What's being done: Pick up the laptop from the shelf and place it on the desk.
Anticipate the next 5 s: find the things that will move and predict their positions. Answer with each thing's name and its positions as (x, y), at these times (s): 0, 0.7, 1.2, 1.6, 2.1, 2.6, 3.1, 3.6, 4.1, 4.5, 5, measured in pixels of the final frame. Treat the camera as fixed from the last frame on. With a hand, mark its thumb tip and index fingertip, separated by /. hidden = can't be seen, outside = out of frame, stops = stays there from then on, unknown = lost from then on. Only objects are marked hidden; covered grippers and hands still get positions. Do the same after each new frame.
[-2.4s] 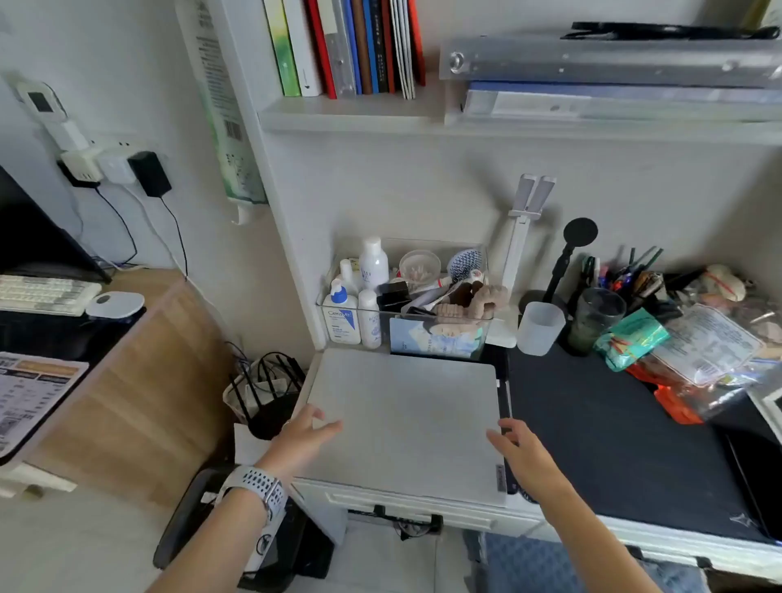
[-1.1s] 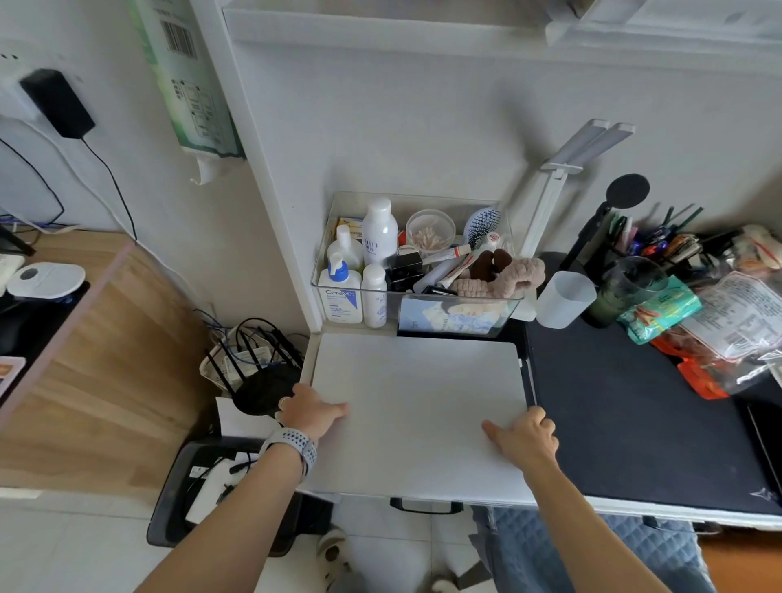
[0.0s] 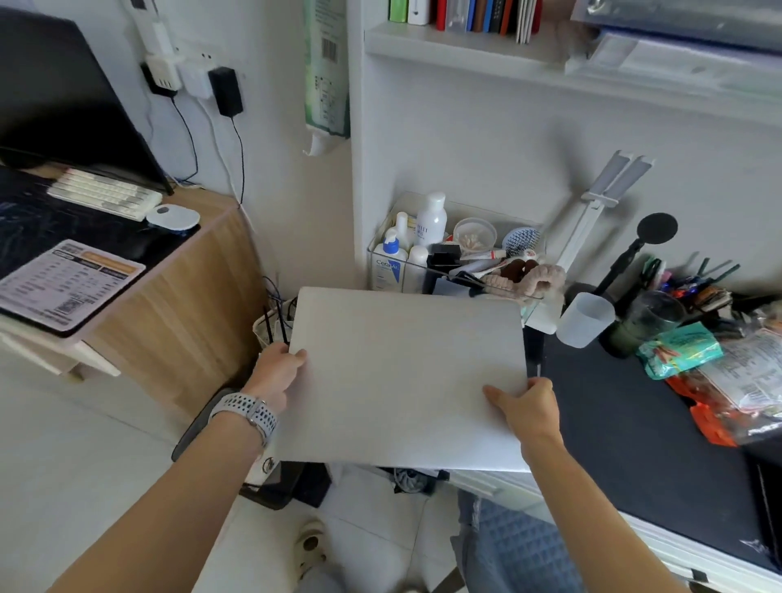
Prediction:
silver laptop: (406, 377) (164, 405) outside outside outside outside outside outside outside outside outside
left hand: (302, 351)/(305, 355) (3, 423)/(3, 426) outside outside outside outside outside outside outside outside outside
right hand: (486, 387)/(521, 384) (257, 383)/(293, 370) outside/(42, 374) outside outside outside outside outside outside outside outside

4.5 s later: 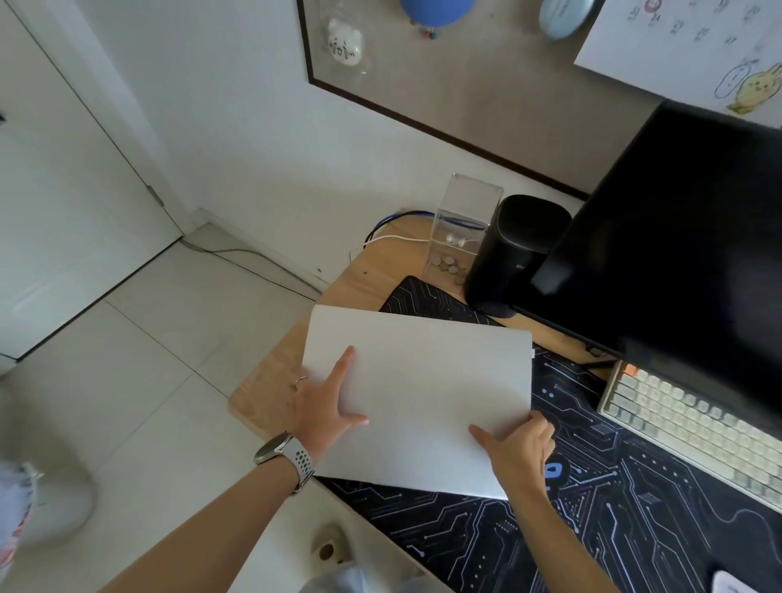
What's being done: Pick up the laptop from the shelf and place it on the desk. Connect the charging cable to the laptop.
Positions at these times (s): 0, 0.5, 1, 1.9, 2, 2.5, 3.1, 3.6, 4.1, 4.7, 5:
silver laptop: (415, 400) (412, 404) (414, 402) (419, 401) (419, 402) (407, 398) (406, 395) (412, 405) (432, 392) stops
left hand: (372, 422)/(348, 346) (371, 424)/(344, 352) (367, 421)/(341, 352) (368, 425)/(342, 352) (368, 424)/(342, 352) (395, 439)/(391, 366) (394, 450)/(386, 366) (377, 384)/(333, 332) (183, 297)/(194, 307) (263, 268)/(268, 271) (292, 246)/(295, 254)
right hand: (471, 429)/(531, 413) (473, 430)/(533, 413) (468, 433)/(520, 411) (472, 436)/(519, 412) (471, 434)/(528, 403) (432, 462)/(462, 387) (427, 459)/(452, 382) (395, 399)/(428, 321) (295, 342)/(340, 282) (326, 276)/(355, 225) (323, 258)/(352, 222)

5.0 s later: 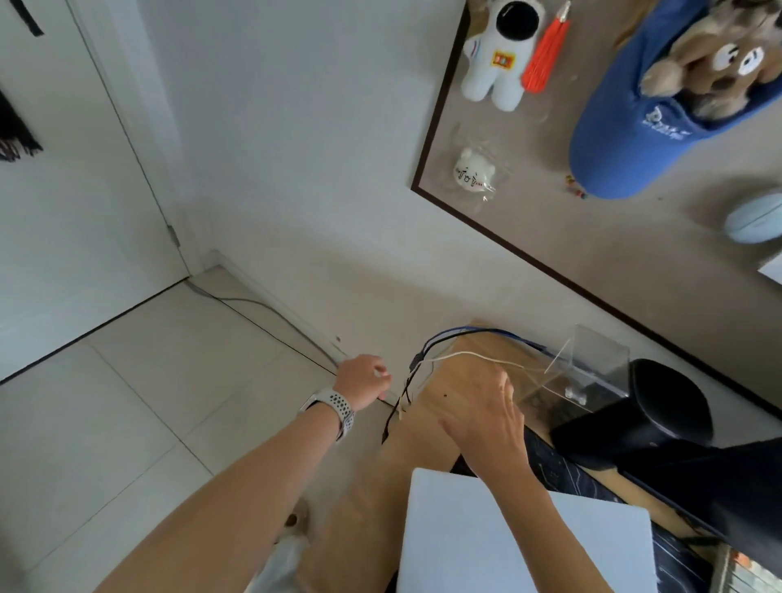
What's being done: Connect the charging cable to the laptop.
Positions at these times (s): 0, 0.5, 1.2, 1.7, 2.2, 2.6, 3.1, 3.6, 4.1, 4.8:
white charging cable: (462, 353) (462, 353) (456, 324) (455, 328) (427, 310) (427, 342) (499, 421) (459, 426) (427, 405) (414, 414)
left hand: (388, 372)/(388, 378) (413, 363)/(424, 356) (447, 312)/(443, 326) (452, 319)/(448, 330) (421, 316)/(425, 317) (406, 363)/(410, 355) (471, 415)/(483, 417) (432, 456)/(428, 468) (389, 458)/(386, 470) (380, 492)/(376, 499)
right hand: (442, 407)/(474, 366) (444, 413)/(477, 388) (403, 381)/(411, 363) (418, 357)/(400, 362) (417, 406)/(413, 409) (506, 428)/(501, 419) (480, 458)/(477, 434) (428, 466)/(439, 460) (427, 459)/(421, 445) (412, 475)/(418, 471)

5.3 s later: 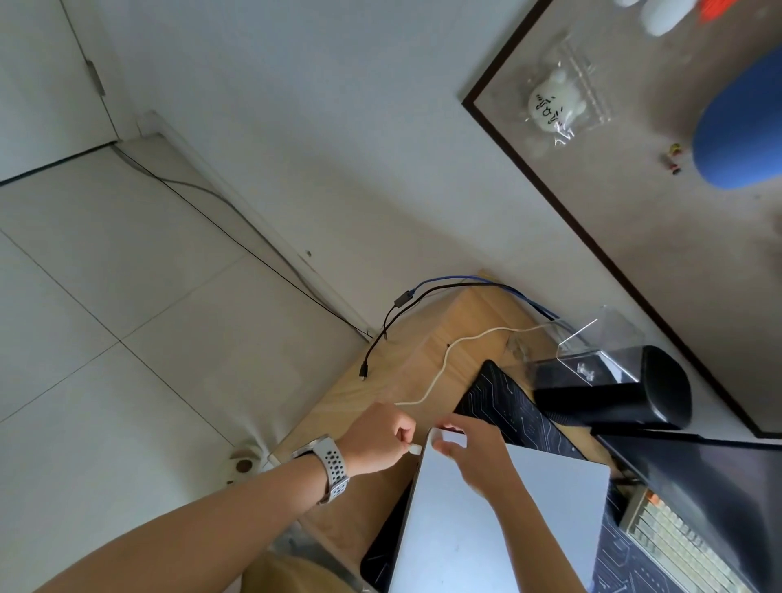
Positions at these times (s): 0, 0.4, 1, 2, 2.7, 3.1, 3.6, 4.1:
thick black cable: (422, 297) (422, 297) (422, 297) (422, 297) (445, 292) (465, 274) (463, 266) (483, 230)
left hand: (401, 434)/(401, 451) (398, 435)/(400, 452) (412, 436)/(407, 443) (464, 294)/(451, 304) (459, 281)/(461, 291) (492, 252)/(502, 260) (505, 246)/(511, 250) (493, 246)/(523, 251)
right hand: (429, 438)/(429, 429) (431, 439)/(424, 430) (428, 437)/(423, 430) (435, 430)/(437, 415) (464, 385)/(454, 372) (397, 337)/(404, 323) (396, 316)/(392, 314) (487, 283)/(481, 279)

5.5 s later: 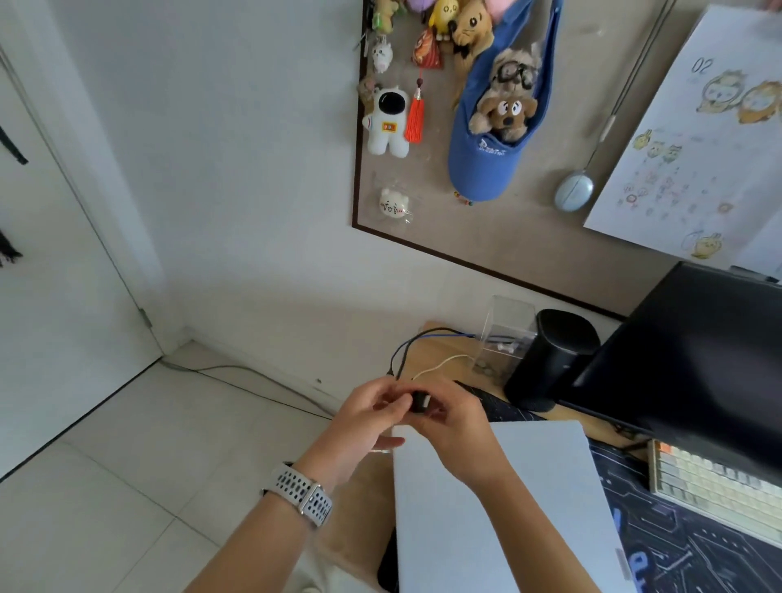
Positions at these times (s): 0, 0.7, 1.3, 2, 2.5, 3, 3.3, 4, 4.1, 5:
thick black cable: (413, 340) (350, 383) (361, 390) (360, 391) (362, 400) (363, 397) (364, 396) (363, 390) (363, 391) (365, 384)
left hand: (412, 396)/(412, 408) (365, 449)/(349, 445) (381, 463)/(364, 466) (380, 461)/(367, 464) (385, 467)/(368, 466) (388, 465)/(371, 466) (391, 468)/(375, 469) (388, 462)/(377, 466) (388, 462)/(377, 466) (349, 372)/(346, 381)
right hand: (405, 417)/(393, 393) (415, 469)/(404, 433) (398, 449)/(409, 419) (404, 452)/(412, 421) (405, 456)/(413, 424) (406, 453)/(412, 421) (401, 452)/(410, 424) (402, 452)/(407, 423) (403, 451)/(408, 421) (413, 400)/(413, 393)

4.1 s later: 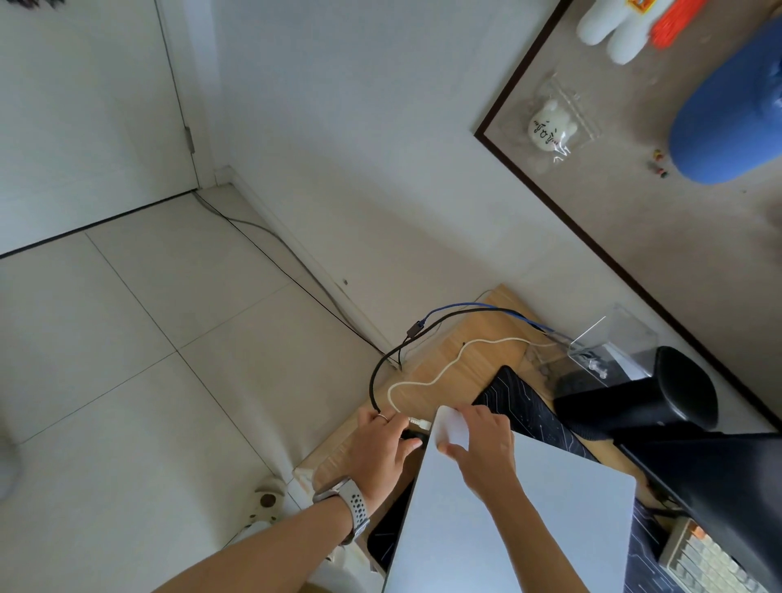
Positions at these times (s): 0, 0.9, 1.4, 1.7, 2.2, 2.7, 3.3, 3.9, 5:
blue cable with gray adapter: (415, 328) (415, 328) (415, 328) (417, 327) (405, 350) (384, 335) (383, 344) (377, 320) (393, 372)
left hand: (421, 439)/(407, 437) (416, 326)/(407, 333) (412, 279)/(405, 286) (404, 283)/(400, 285) (403, 295)/(403, 294) (380, 306)/(385, 294) (377, 324)/(375, 324) (368, 320)/(374, 325) (391, 454)/(384, 462)
right hand: (440, 435)/(455, 403) (473, 385)/(473, 374) (460, 299)/(459, 293) (466, 299)/(458, 293) (465, 309)/(456, 312) (475, 293)/(463, 295) (481, 288)/(473, 279) (405, 357)/(395, 355) (389, 457)/(381, 456)

